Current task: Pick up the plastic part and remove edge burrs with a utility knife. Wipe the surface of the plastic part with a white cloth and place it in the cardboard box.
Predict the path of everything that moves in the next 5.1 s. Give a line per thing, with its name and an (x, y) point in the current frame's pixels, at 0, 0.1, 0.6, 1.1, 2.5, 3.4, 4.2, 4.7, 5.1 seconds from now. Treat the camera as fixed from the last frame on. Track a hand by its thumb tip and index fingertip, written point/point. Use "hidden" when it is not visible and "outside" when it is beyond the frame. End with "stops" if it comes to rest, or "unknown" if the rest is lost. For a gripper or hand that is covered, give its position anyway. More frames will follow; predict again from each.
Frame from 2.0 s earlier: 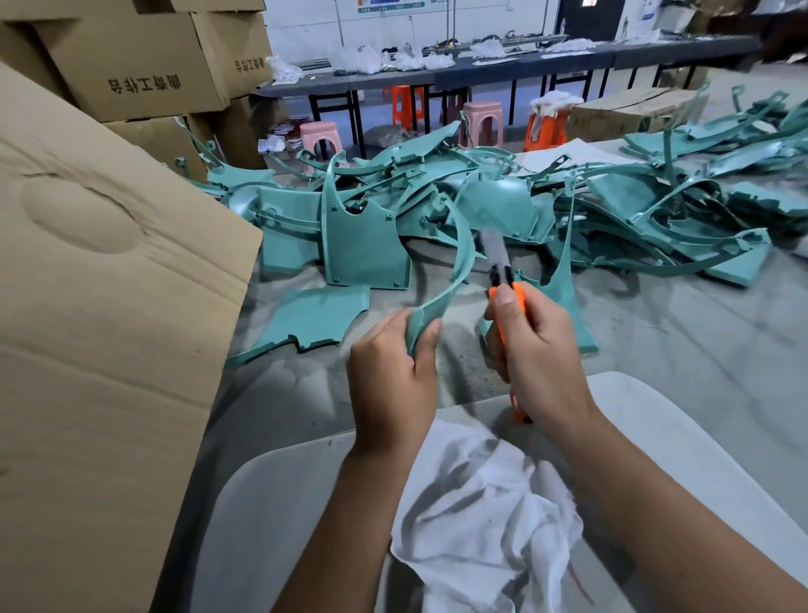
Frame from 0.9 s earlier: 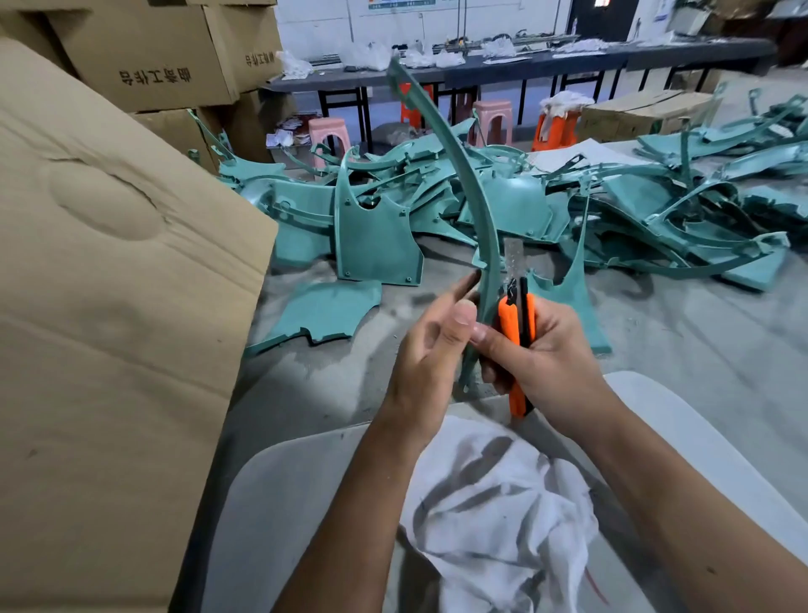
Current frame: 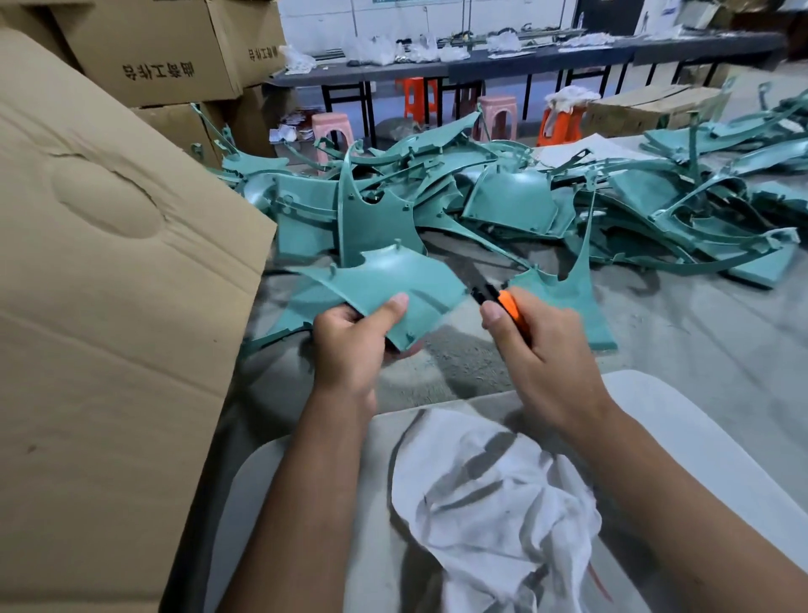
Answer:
teal plastic part: (398, 288) (400, 286) (404, 281) (400, 281) (411, 300) (431, 286) (367, 276) (371, 289) (372, 289)
orange utility knife: (511, 310) (500, 321) (493, 327) (508, 313) (568, 296) (546, 316) (530, 379) stops
white cloth: (495, 512) (495, 512) (495, 512) (495, 512) (495, 512) (495, 512) (495, 512) (475, 533) (484, 544)
left hand: (403, 305)/(402, 300) (396, 296)/(392, 293) (402, 292)/(395, 290) (399, 292)/(392, 287) (396, 318)/(396, 289) (420, 319)/(424, 297) (348, 301)/(341, 269) (352, 307)/(342, 278) (352, 307)/(342, 277)
right hand: (488, 302)/(504, 338) (475, 313)/(502, 349) (464, 319)/(499, 352) (476, 305)/(503, 337) (541, 283)/(565, 322) (523, 303)/(552, 347) (453, 406)/(449, 390) (432, 419)/(422, 415) (479, 561)/(378, 429)

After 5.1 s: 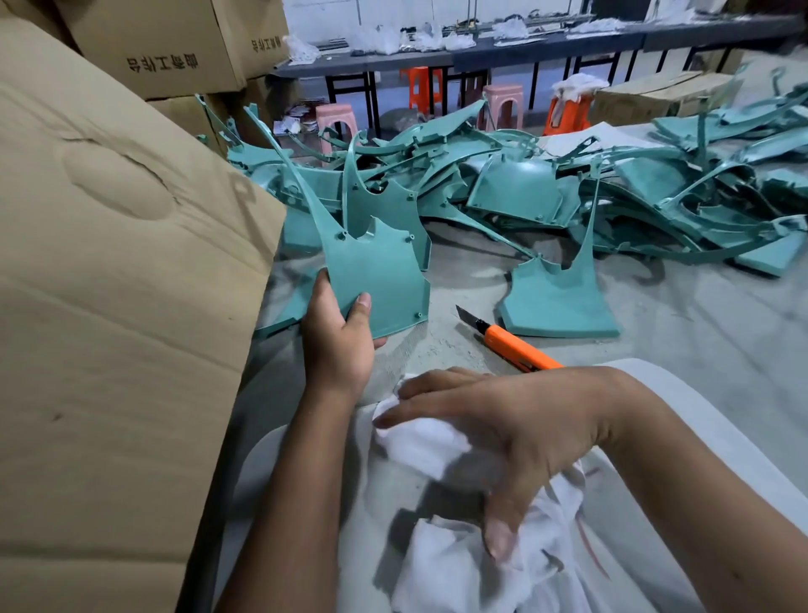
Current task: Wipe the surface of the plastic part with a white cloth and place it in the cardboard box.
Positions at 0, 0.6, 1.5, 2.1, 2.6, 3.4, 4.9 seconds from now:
teal plastic part: (376, 278) (379, 279) (374, 278) (412, 278) (422, 291) (438, 339) (447, 295)
white cloth: (486, 525) (479, 511) (417, 462) (483, 284) (501, 274) (515, 311) (524, 310)
left hand: (357, 296)/(347, 267) (359, 298)/(347, 270) (353, 298)/(339, 270) (420, 295)/(397, 271) (430, 307)/(416, 270) (420, 344)/(424, 306) (407, 268)/(404, 303)
right hand: (481, 540)/(383, 414) (431, 469)/(404, 407) (421, 530)/(380, 430) (476, 300)/(468, 293) (482, 291)/(476, 283) (502, 279)/(469, 291) (476, 303)/(465, 327)

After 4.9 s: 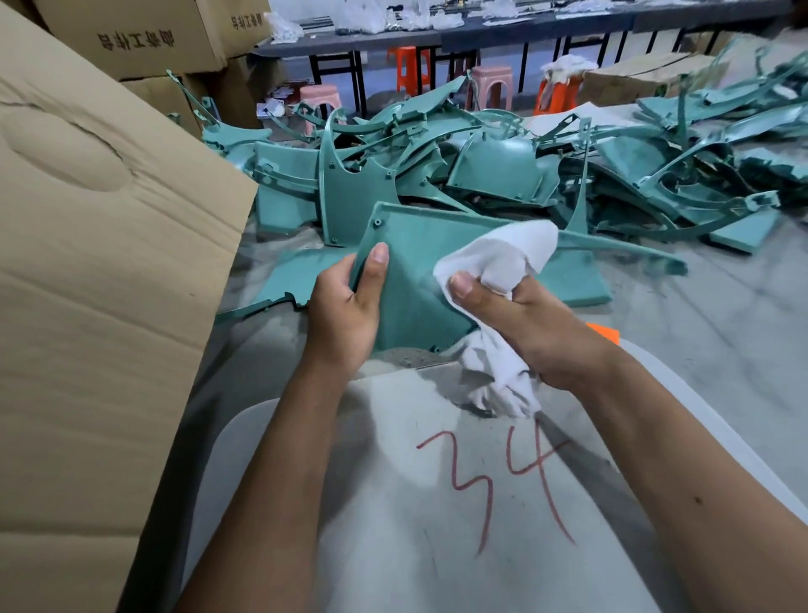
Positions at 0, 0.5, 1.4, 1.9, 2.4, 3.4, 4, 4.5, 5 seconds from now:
teal plastic part: (423, 272) (431, 270) (431, 269) (427, 277) (414, 287) (362, 252) (348, 284) (402, 271) (518, 265)
white cloth: (497, 284) (509, 246) (516, 246) (543, 235) (579, 233) (488, 258) (493, 280) (465, 275) (401, 284)
left hand: (381, 243)/(381, 281) (382, 255)/(397, 302) (382, 255)/(381, 311) (381, 263)/(391, 308) (370, 267)/(361, 327) (330, 263)/(343, 295) (301, 254)/(308, 285) (365, 243)/(347, 280) (422, 316)/(425, 300)
right hand: (448, 277)/(438, 302) (472, 251)/(459, 242) (492, 246)/(480, 230) (525, 231)/(521, 217) (584, 214)/(545, 212) (472, 255)/(459, 263) (502, 291)/(500, 298) (477, 258)/(476, 247) (408, 291)/(406, 249)

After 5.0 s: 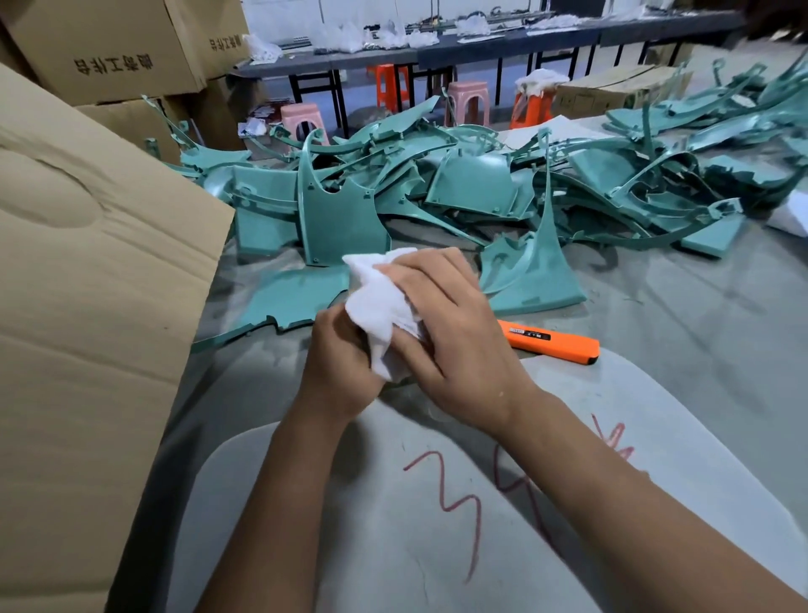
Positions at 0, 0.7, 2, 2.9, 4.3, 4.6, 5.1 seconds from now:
teal plastic part: (495, 281) (389, 321) (324, 270) (389, 257) (419, 277) (405, 255) (410, 248)
white cloth: (379, 306) (486, 277) (511, 249) (496, 283) (510, 274) (471, 285) (465, 294)
left hand: (402, 336)/(406, 319) (388, 332)/(387, 312) (324, 292)/(315, 265) (406, 298)/(385, 274) (431, 320)/(410, 285) (426, 296)/(396, 275) (425, 303)/(409, 270)
right hand: (386, 313)/(383, 271) (492, 281)/(486, 265) (515, 250)/(504, 252) (512, 259)/(493, 289) (496, 253)/(485, 280) (457, 277)/(454, 309) (451, 286)/(444, 315)

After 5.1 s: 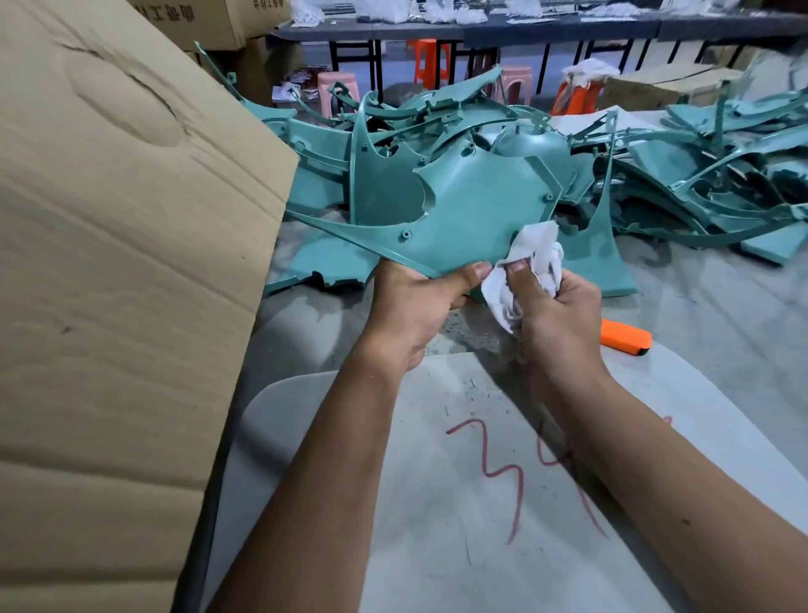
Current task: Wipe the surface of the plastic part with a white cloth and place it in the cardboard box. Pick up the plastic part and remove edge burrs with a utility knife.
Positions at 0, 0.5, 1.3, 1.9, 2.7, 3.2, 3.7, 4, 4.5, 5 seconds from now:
teal plastic part: (480, 212) (494, 284) (414, 242) (466, 249) (484, 109) (122, 67) outside outside hidden hidden
orange utility knife: (616, 335) (616, 335) (616, 335) (616, 335) (616, 335) (616, 335) (616, 335) (616, 335) (560, 292) (646, 264)
white cloth: (525, 268) (613, 241) (518, 456) stops
teal plastic part: (335, 260) (335, 260) (335, 260) (335, 260) (335, 260) (335, 260) (335, 260) (349, 257) (362, 254) (516, 258)
left hand: (483, 272)/(469, 238) (467, 328)/(462, 276) (368, 227)/(369, 231) (328, 231)/(363, 260) (433, 116)/(420, 99) unknown
right hand: (511, 259)/(500, 288) (620, 224)/(605, 239) (476, 325)/(456, 318) (521, 251)/(516, 270) (554, 234)/(517, 249) (134, 35)/(121, 111) (66, 102)/(61, 156) (351, 270)/(367, 291) (532, 303)/(542, 292) (556, 256)/(577, 259)

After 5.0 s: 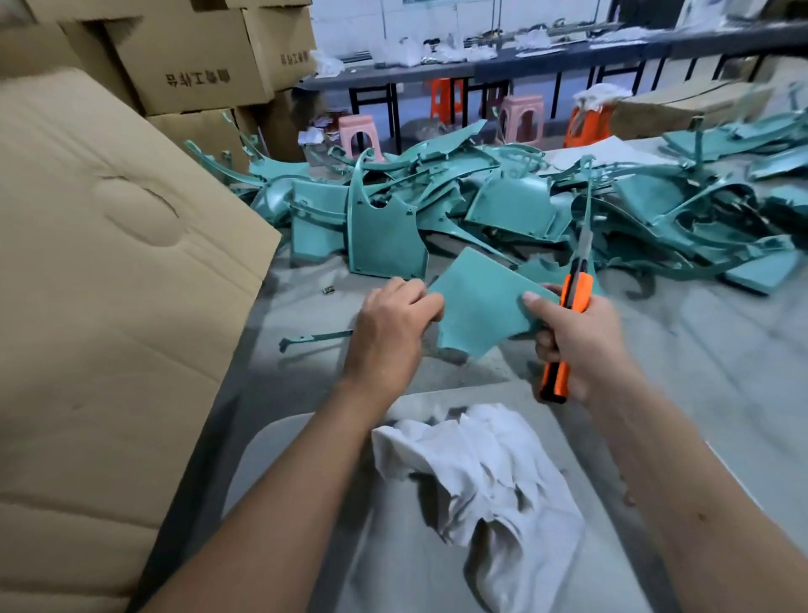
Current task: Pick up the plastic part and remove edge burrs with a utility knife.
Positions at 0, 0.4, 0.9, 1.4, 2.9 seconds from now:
orange utility knife: (571, 313) (510, 344) (485, 314) (488, 310) (547, 279)
teal plastic part: (482, 301) (478, 283) (427, 296) (382, 339) (372, 336)
left hand: (419, 320)/(432, 317) (422, 314)/(421, 306) (345, 266)/(415, 278) (344, 282)/(364, 302) (412, 347)/(407, 354)
right hand: (523, 297)/(542, 299) (482, 314)/(483, 315) (502, 305)/(493, 307) (473, 313)/(490, 318) (559, 281)/(560, 291)

